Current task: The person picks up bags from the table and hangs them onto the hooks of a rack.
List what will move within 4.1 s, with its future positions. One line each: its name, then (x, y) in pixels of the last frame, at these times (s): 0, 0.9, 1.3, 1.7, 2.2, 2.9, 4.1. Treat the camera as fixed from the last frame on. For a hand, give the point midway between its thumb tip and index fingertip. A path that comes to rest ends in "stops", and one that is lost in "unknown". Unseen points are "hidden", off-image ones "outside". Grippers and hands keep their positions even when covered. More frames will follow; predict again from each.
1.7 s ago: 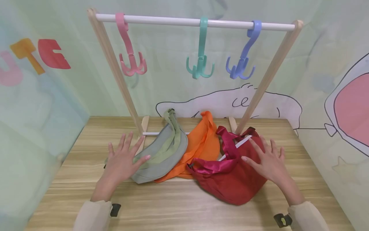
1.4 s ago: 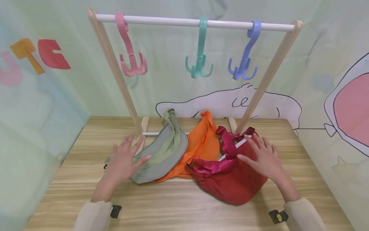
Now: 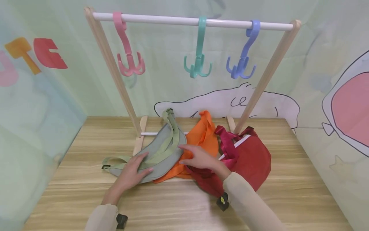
left hand: (144, 160) (146, 165) (148, 168) (149, 169) (149, 169) (148, 168) (143, 161)
right hand: (172, 153) (157, 155) (155, 158) (155, 160) (158, 161) (163, 161) (167, 152)

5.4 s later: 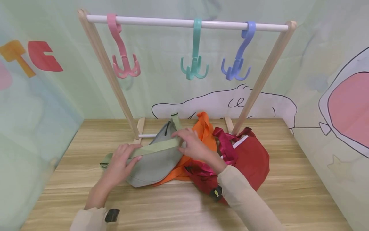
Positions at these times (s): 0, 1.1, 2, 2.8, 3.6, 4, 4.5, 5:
left hand: (136, 152) (134, 147) (133, 145) (129, 140) (125, 140) (121, 142) stops
right hand: (168, 143) (169, 138) (169, 135) (171, 133) (177, 133) stops

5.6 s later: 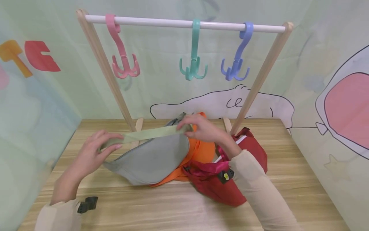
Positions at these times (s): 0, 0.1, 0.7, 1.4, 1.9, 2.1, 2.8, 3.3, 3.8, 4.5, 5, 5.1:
left hand: (118, 142) (118, 142) (118, 136) (116, 128) (117, 125) (116, 123) (117, 116) (113, 110) (110, 101) (109, 96) (106, 92) (106, 91)
right hand: (174, 132) (174, 131) (170, 127) (167, 120) (168, 116) (167, 114) (162, 109) (160, 104) (160, 98) (158, 93) (157, 89) (157, 89)

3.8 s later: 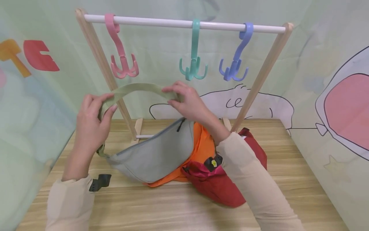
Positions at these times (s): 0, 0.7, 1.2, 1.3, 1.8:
gray waist bag with green strap: (155, 155) (153, 153) (150, 152) (149, 152) (146, 151)
left hand: (109, 101) (108, 96) (105, 92) (105, 91) (102, 88)
right hand: (159, 98) (157, 93) (156, 89) stops

